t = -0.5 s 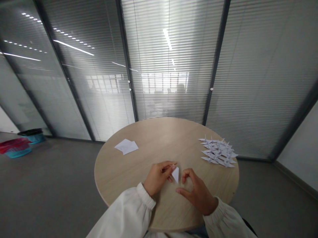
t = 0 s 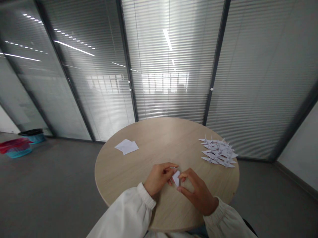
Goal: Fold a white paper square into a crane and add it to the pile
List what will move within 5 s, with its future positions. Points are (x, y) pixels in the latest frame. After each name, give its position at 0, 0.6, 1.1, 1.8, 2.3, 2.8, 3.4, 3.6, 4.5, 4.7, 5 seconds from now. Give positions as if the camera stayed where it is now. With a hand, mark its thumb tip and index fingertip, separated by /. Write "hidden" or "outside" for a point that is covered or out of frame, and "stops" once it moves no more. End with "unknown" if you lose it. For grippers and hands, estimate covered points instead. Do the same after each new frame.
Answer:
left hand: (178, 170)/(179, 169) (183, 181)/(181, 167) (183, 186)/(185, 176) (183, 183)/(185, 183) (180, 177)/(180, 179) (180, 174)/(178, 177) (180, 175)/(179, 180) (180, 174)/(179, 178) (182, 175)/(183, 176) (180, 172)/(179, 175) (180, 172)/(179, 176)
right hand: (180, 186)/(181, 182) (185, 177)/(182, 179) (186, 175)/(184, 179) (188, 174)/(186, 177) (188, 173)/(186, 177) (181, 178)/(181, 181) (182, 180)/(186, 188) (181, 180)/(185, 186) (182, 182)/(181, 182) (182, 182)/(177, 179) (180, 185)/(177, 180)

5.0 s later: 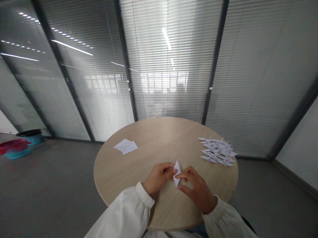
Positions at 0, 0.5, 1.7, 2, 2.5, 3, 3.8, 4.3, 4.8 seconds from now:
partly folded white paper: (177, 173) (176, 175) (176, 175) (177, 175) (179, 180) (179, 180) (181, 174) (180, 175) (181, 178)
left hand: (179, 171)/(178, 175) (180, 172)/(179, 174) (179, 171)/(180, 173) (179, 171)/(179, 174) (182, 178)/(182, 180) (182, 185)/(180, 184) (180, 174)/(183, 175) (180, 174)/(178, 176) (181, 177)/(178, 180)
right hand: (179, 184)/(176, 179) (179, 189)/(176, 180) (180, 189)/(176, 180) (180, 188)/(176, 180) (185, 176)/(182, 178) (187, 174)/(185, 177) (180, 178)/(181, 181) (181, 178)/(182, 184) (181, 178)/(184, 187)

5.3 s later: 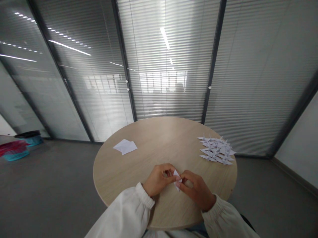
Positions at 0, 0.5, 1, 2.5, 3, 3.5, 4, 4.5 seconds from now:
left hand: (181, 179)/(178, 179) (178, 171)/(176, 172) (179, 174)/(174, 171) (179, 174)/(179, 175) (180, 175)/(180, 177) (180, 175)/(179, 176) (180, 178)/(180, 174) (180, 180)/(180, 165)
right hand: (177, 183)/(180, 186) (181, 175)/(182, 181) (182, 175)/(183, 182) (180, 181)/(178, 179) (180, 181)/(178, 180) (180, 179)/(178, 181) (182, 177)/(181, 180) (181, 177)/(180, 180)

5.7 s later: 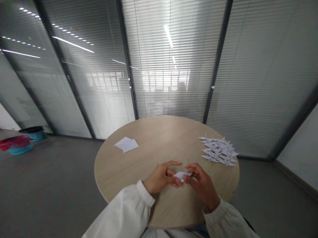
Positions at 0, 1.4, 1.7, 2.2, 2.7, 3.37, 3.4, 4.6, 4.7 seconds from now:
left hand: (183, 182)/(182, 165) (181, 176)/(183, 177) (182, 176)/(182, 176) (182, 177)/(182, 178) (185, 183)/(182, 179) (184, 180)/(181, 177) (184, 181)/(181, 177) (181, 175)/(179, 168) (181, 174)/(179, 169)
right hand: (184, 175)/(186, 169) (185, 175)/(184, 176) (184, 175)/(183, 176) (184, 175)/(184, 177) (184, 176)/(184, 178) (184, 176)/(187, 175) (184, 176)/(187, 174) (187, 175)/(190, 162) (188, 174)/(188, 164)

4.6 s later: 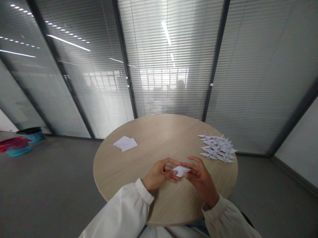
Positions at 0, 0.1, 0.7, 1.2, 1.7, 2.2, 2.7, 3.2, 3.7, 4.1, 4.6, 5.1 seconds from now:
partly folded white paper: (181, 171) (180, 171) (178, 174) (176, 175) (175, 174) (177, 176) (178, 175) (178, 171) (179, 173) (179, 173) stops
left hand: (179, 173)/(177, 166) (179, 172)/(178, 166) (183, 181)/(183, 178) (181, 175)/(180, 179) (180, 176)/(178, 179) (182, 177)/(180, 182) (180, 175)/(182, 180) (179, 168)/(183, 174) (180, 170)/(181, 175) (180, 172)/(179, 175) (180, 173)/(180, 176) (180, 174)/(181, 177)
right hand: (185, 173)/(188, 159) (186, 171)/(186, 161) (183, 173)/(179, 169) (184, 175)/(175, 171) (183, 176)/(175, 172) (184, 174)/(179, 174) (185, 176)/(178, 173) (186, 177)/(176, 169) (183, 171)/(183, 172) stops

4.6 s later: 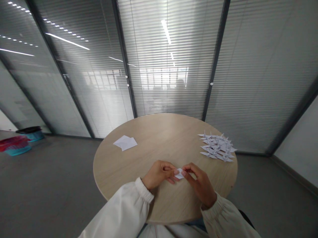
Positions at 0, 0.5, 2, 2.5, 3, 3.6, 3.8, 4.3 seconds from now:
left hand: (180, 172)/(180, 175) (180, 173)/(180, 176) (180, 171)/(179, 176) (179, 169)/(177, 175) (179, 167)/(179, 172) (178, 171)/(180, 166) (178, 172)/(180, 168) (177, 172)/(179, 171)
right hand: (183, 171)/(182, 173) (183, 172)/(182, 174) (183, 172)/(182, 174) (186, 170)/(185, 164) (184, 171)/(182, 171) (183, 173)/(179, 175) stops

